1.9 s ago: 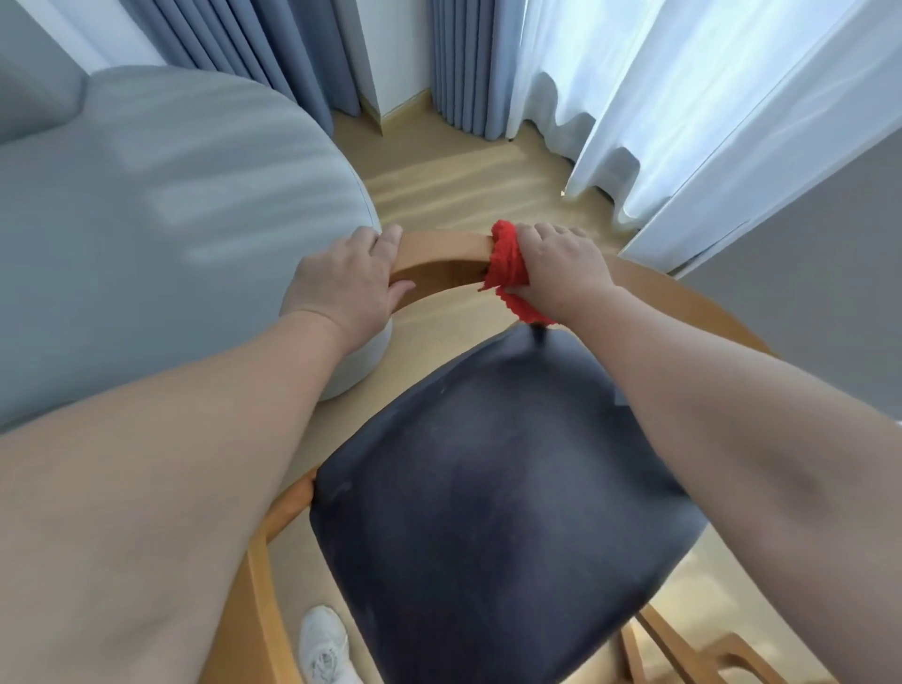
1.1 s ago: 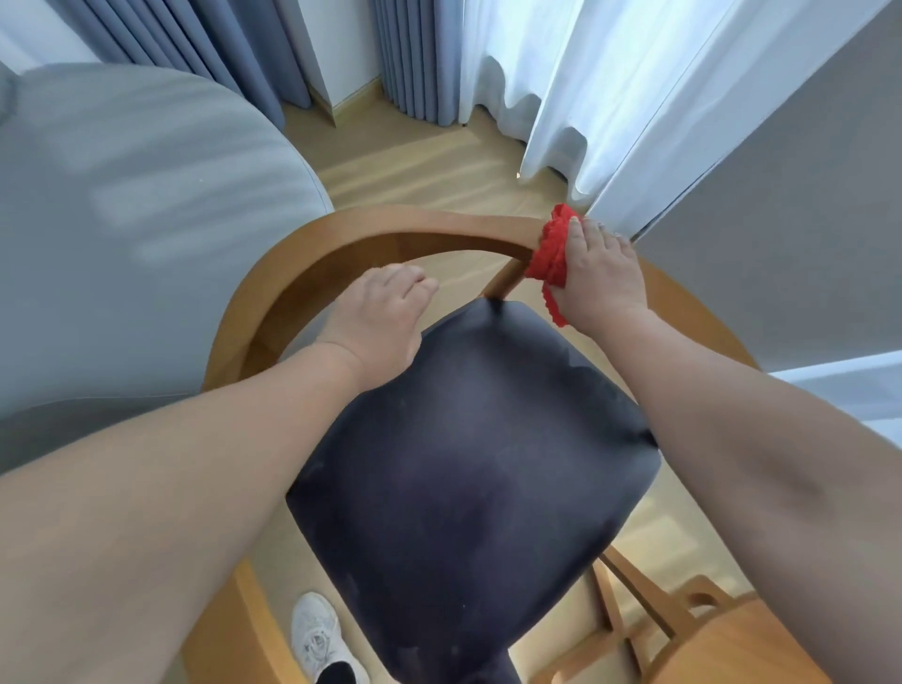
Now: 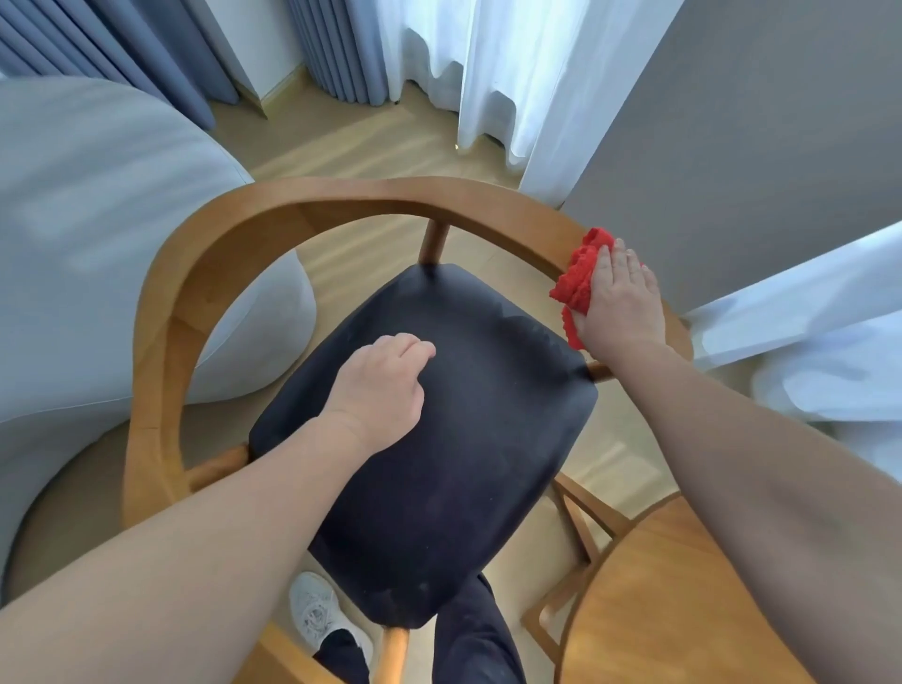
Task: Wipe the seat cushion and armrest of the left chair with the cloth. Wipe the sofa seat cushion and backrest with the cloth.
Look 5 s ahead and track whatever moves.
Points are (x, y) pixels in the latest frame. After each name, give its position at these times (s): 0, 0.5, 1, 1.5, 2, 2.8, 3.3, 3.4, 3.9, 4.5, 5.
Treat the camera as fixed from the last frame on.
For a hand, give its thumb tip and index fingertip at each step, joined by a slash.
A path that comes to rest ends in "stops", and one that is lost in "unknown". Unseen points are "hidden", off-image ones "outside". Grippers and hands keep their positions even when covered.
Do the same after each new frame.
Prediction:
red cleaning cloth: (584, 283) (630, 321) (601, 423) hidden hidden hidden hidden hidden hidden outside outside
left hand: (404, 387)/(423, 357) (403, 409)/(422, 383) (340, 427)/(363, 398) unknown
right hand: (574, 300)/(608, 243) (617, 347)/(668, 295) (616, 412)/(619, 411) unknown

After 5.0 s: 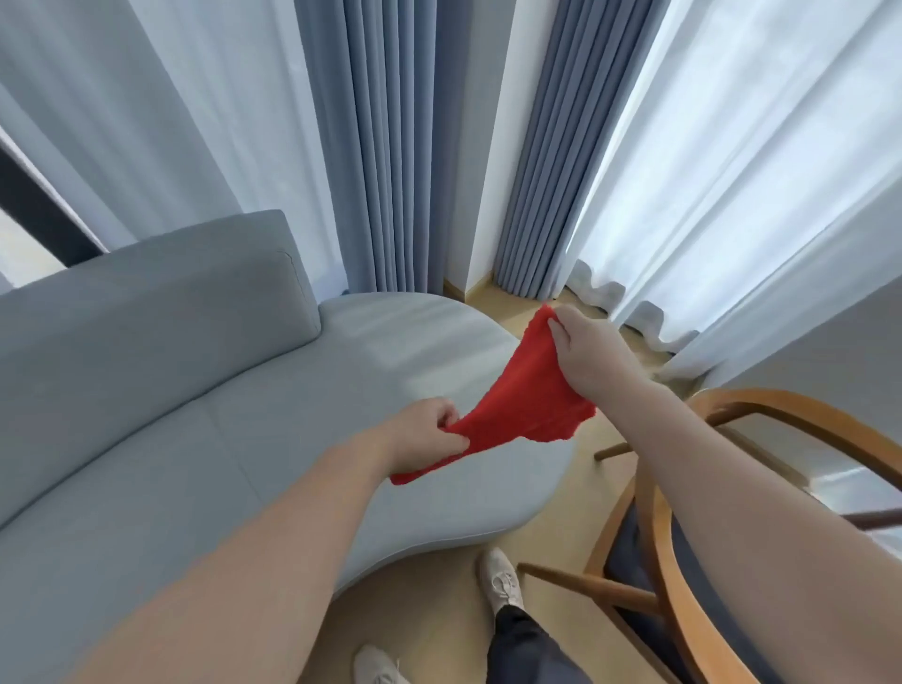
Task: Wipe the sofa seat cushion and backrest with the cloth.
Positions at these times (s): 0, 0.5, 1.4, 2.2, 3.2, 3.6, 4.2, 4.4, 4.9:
red cleaning cloth: (524, 399) (563, 407) (509, 421) (492, 369) (471, 393) (470, 392) (447, 343) (436, 323) (428, 334)
left hand: (466, 439)/(451, 433) (502, 438)/(500, 427) (434, 420)/(427, 416) (374, 406)/(362, 396) (378, 408)/(371, 392) stops
right hand: (556, 313)/(562, 334) (582, 368)/(592, 379) (485, 430)/(499, 407) (473, 377)/(481, 355) (450, 425)/(449, 396) (445, 415)/(443, 391) (419, 345)/(420, 327) (410, 321)/(413, 304) (407, 358)/(405, 334)

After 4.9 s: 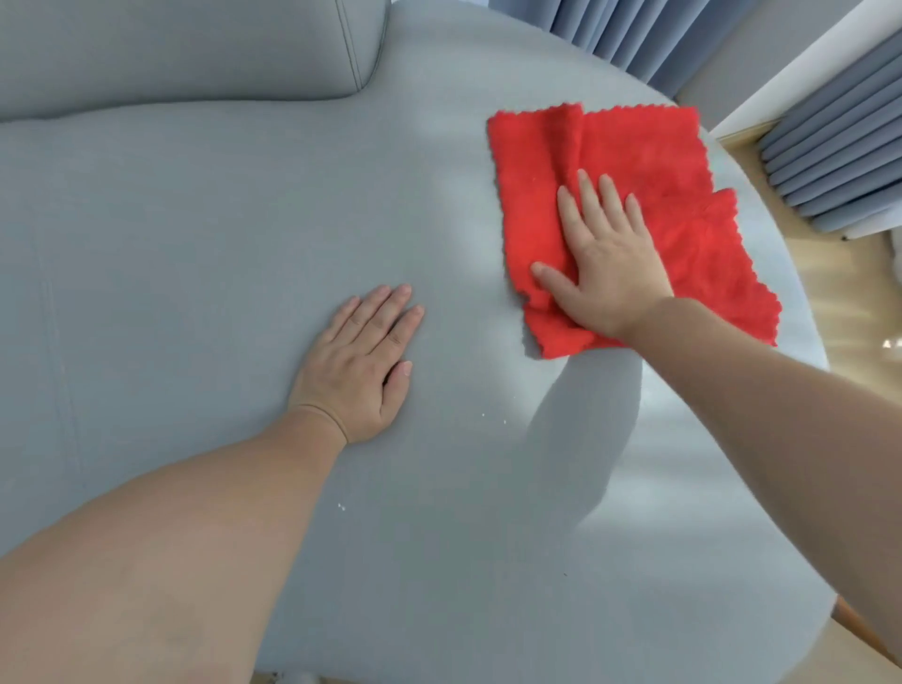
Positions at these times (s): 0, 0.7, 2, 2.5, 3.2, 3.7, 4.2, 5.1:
red cleaning cloth: (623, 228) (544, 368) (471, 146) (420, 371) (395, 536) (483, 567) (647, 613) (340, 569)
left hand: (404, 353)/(411, 304) (304, 346)/(303, 296) (302, 349)/(307, 293) (264, 409)/(265, 357) (270, 493)/(283, 423) (321, 532)/(329, 451) (337, 564)/(348, 480) (191, 587)/(206, 517)
right hand: (534, 267)/(562, 193) (481, 427)/(478, 376) (405, 183)/(402, 158) (357, 439)/(374, 418) (347, 540)/(392, 483) (476, 616)/(470, 549) (649, 646)/(640, 576) (294, 615)/(294, 547)

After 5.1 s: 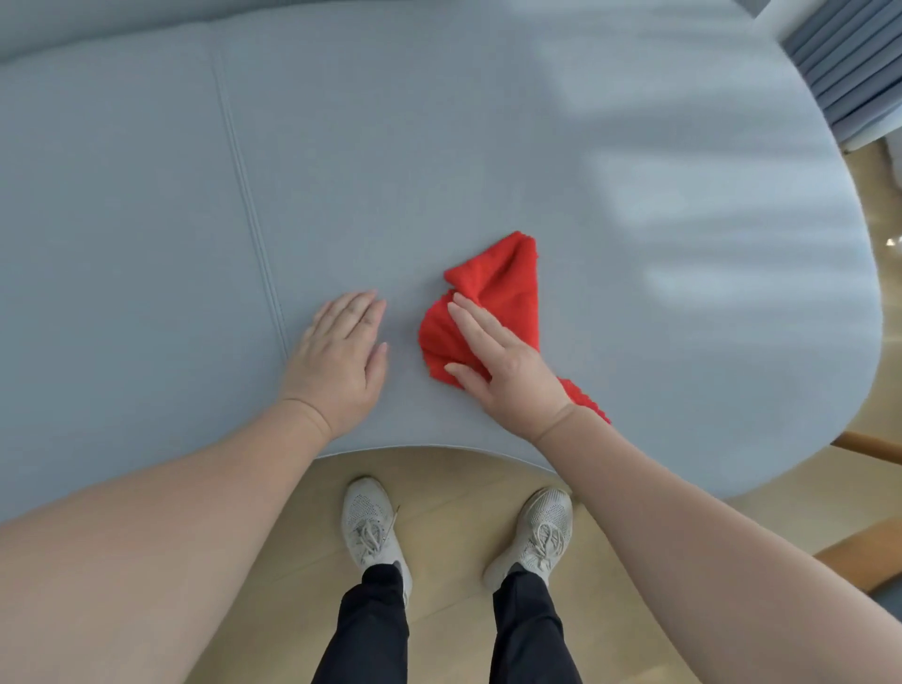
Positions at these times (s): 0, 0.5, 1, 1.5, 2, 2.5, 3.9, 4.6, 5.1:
red cleaning cloth: (496, 322) (503, 331) (444, 283) (315, 253) (396, 210) (399, 195) (379, 265) (383, 375) (318, 262)
left hand: (382, 342)/(374, 311) (475, 373)/(468, 355) (346, 265)/(366, 252) (281, 208)/(326, 234) (283, 238)/(290, 246) (292, 217)/(277, 189) (271, 248)/(259, 216) (231, 299)/(215, 266) (202, 329)/(185, 295)
right hand: (463, 358)/(455, 312) (525, 374)/(522, 343) (480, 311)/(463, 234) (288, 331)/(313, 247) (436, 266)/(416, 238) (405, 246)/(390, 212) (372, 290)/(376, 281) (397, 411)/(367, 377) (327, 293)/(320, 270)

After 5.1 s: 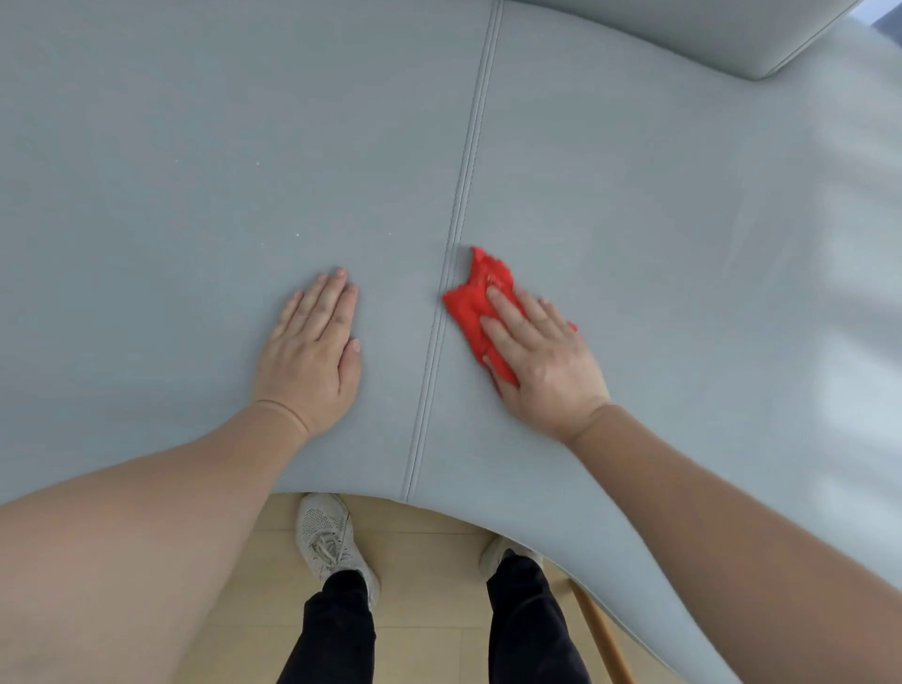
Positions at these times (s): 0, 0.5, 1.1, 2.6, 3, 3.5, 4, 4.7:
red cleaning cloth: (493, 313) (569, 54) (508, 39) (341, 353) (348, 205) (379, 106) outside (274, 102)
left hand: (353, 334)/(345, 284) (346, 337)/(345, 285) (347, 338)/(345, 285) (203, 347)/(195, 297) (196, 269)/(187, 229) stops
right hand: (490, 352)/(488, 319) (561, 60)/(569, 38) (489, 49)/(486, 20) (356, 386)/(326, 346) (359, 240)/(340, 202) (382, 131)/(379, 97) outside (263, 140)/(269, 118)

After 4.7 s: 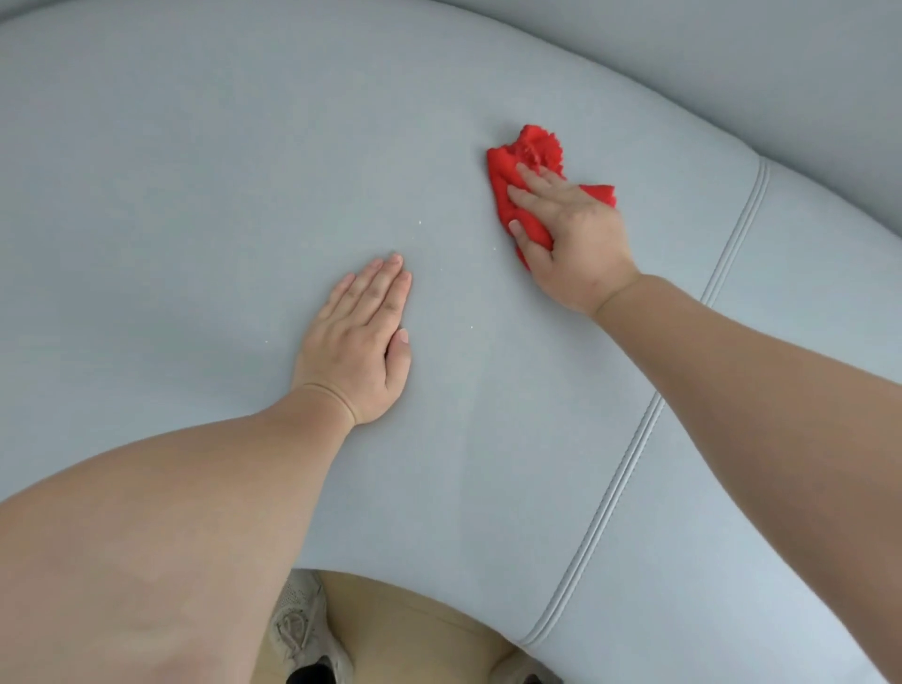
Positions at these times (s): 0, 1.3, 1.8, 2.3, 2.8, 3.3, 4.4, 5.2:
red cleaning cloth: (536, 189) (337, 484) (357, 359) (454, 162) (498, 73) (382, 59) (280, 338) (232, 478)
left hand: (397, 326)/(399, 275) (209, 367)/(213, 311) (210, 324)/(213, 269) (213, 325)/(218, 273) (215, 328)/(218, 272) (213, 330)/(217, 274) (165, 388)/(170, 338) (50, 405)/(56, 357)
right hand: (516, 222)/(513, 197) (347, 520)/(327, 485) (368, 366)/(362, 336) (468, 168)/(465, 139) (506, 57)/(506, 45) (360, 49)/(382, 37) (266, 377)/(273, 361) (226, 517)/(210, 494)

